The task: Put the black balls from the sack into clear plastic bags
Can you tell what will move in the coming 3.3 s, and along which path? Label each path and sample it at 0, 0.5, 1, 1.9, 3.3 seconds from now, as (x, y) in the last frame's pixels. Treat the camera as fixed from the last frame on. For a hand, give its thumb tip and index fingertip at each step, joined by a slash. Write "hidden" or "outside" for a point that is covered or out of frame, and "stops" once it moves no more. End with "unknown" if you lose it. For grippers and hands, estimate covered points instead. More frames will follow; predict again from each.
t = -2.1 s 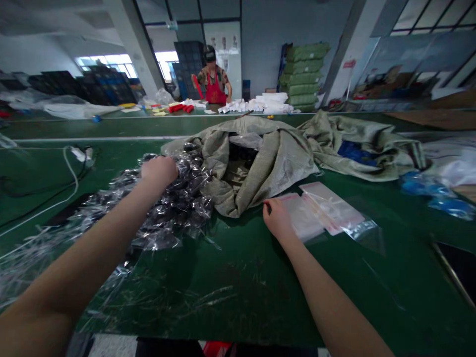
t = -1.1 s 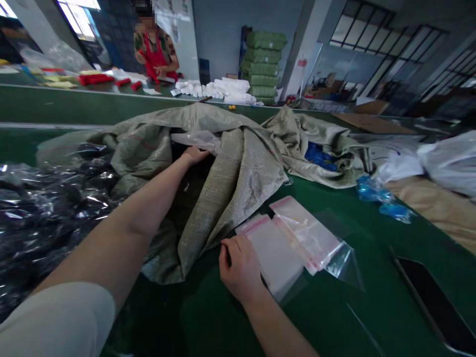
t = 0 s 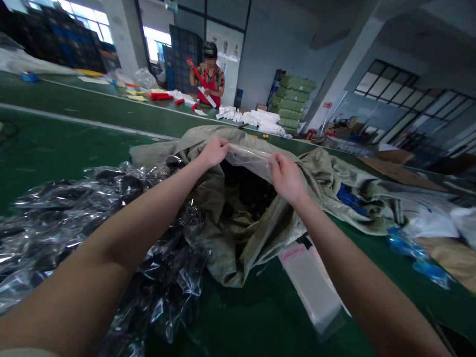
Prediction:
translucent plastic sack liner: (249, 160) (254, 175) (252, 167) (266, 187) (285, 167)
left hand: (227, 149)/(226, 156) (245, 148)/(246, 151) (240, 184)/(242, 158) (252, 169)/(250, 153) (247, 236)/(251, 219)
right hand: (273, 162)/(268, 166) (244, 198)/(241, 191) (264, 176)/(262, 181) (285, 179)/(292, 163) (262, 247)/(263, 239)

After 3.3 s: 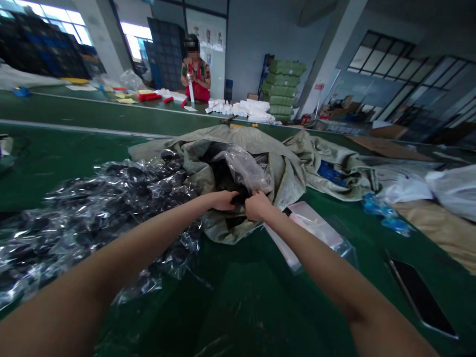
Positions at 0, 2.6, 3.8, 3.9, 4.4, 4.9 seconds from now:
left hand: (234, 207)/(238, 195) (234, 178)/(238, 171) unknown
right hand: (246, 213)/(248, 209) (269, 250)/(260, 248) (278, 237)/(276, 238) stops

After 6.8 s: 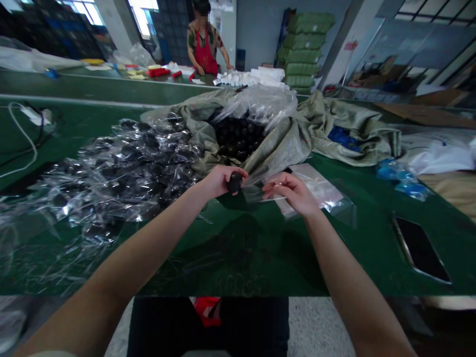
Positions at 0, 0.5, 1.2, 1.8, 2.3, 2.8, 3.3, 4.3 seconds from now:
black ball: (234, 182) (261, 186) (247, 187) (256, 189) (258, 186) (267, 144) (270, 141) (252, 152)
small clear plastic bag: (258, 186) (239, 170) (238, 145) (251, 183) (248, 186) (250, 156) (249, 148) (241, 145)
left hand: (235, 176)/(247, 175) (229, 164)/(230, 166) (228, 152)/(230, 154) (254, 184)/(257, 182) (243, 178)/(247, 180) (240, 139)/(239, 145) (234, 132)/(234, 139) (228, 137)/(226, 144)
right hand: (274, 187)/(278, 190) (252, 176)/(253, 186) (248, 190)/(248, 179) (255, 180)/(255, 182) (253, 175)/(253, 180) (253, 143)/(256, 141) (257, 141)/(260, 135) (244, 148)/(245, 147)

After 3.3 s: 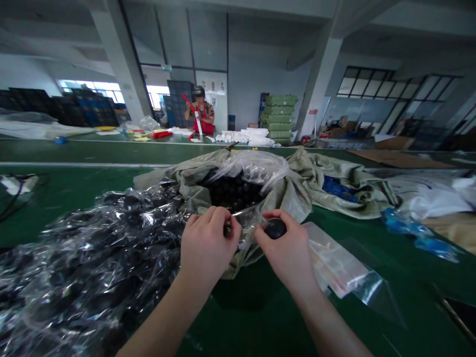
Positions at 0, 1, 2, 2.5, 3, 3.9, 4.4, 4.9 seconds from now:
black ball: (274, 228) (255, 243) (276, 237) (283, 233) (263, 230) (239, 225) (243, 225) (244, 221)
small clear plastic bag: (248, 224) (237, 221) (240, 224) (242, 219) (238, 224) (232, 240) (238, 237) (242, 236)
left hand: (232, 220)/(232, 226) (224, 218)/(223, 226) (224, 231)/(224, 232) (227, 226)/(226, 229) (226, 222)/(224, 224) (227, 218)/(227, 222) (233, 218)/(230, 227) (235, 216)/(232, 229)
right hand: (259, 227)/(262, 220) (245, 237)/(246, 236) (261, 230)/(262, 234) (268, 228)/(269, 232) (253, 232)/(256, 222) (240, 236)/(245, 220) (241, 233)/(248, 222) (239, 232)/(250, 213)

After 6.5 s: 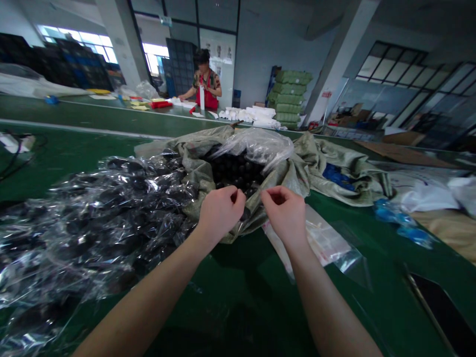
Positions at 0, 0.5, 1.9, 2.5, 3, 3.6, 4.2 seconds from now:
black ball: (246, 211) (242, 218) (235, 212) (234, 212) (243, 219) (239, 221) (238, 221)
small clear plastic bag: (250, 210) (248, 213) (234, 201) (236, 202) (242, 211) (240, 216) (240, 217)
left hand: (240, 192)/(236, 208) (248, 200)/(242, 199) (221, 169)/(221, 183) (225, 169)/(220, 183) (241, 188)/(243, 186) (244, 196)/(247, 196) (242, 194)/(243, 197)
right hand: (263, 193)/(262, 198) (259, 195)/(259, 199) (255, 191)/(254, 196) (258, 187)/(255, 191) (248, 193)/(245, 194) (248, 197)/(241, 197) (247, 200)/(240, 200)

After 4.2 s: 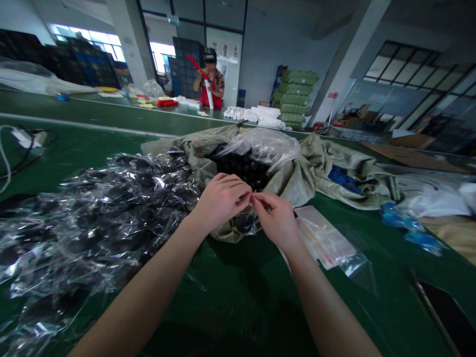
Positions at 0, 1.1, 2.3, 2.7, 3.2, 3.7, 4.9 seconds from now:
black ball: (245, 221) (244, 221) (267, 255) (264, 264) (254, 258) (251, 255) (250, 256)
small clear plastic bag: (246, 217) (246, 217) (264, 252) (263, 255) (253, 250) (250, 252) (250, 254)
left hand: (249, 194)/(250, 197) (252, 194)/(255, 195) (211, 260)/(212, 252) (255, 254)/(254, 252) (245, 242)/(240, 244) (240, 241)/(237, 243) (237, 247)/(237, 244)
right hand: (254, 200)/(246, 200) (254, 199)/(248, 200) (275, 222)/(273, 221) (276, 229)/(274, 230) (266, 244)/(264, 237) (266, 241)/(264, 235) (267, 246)/(260, 243)

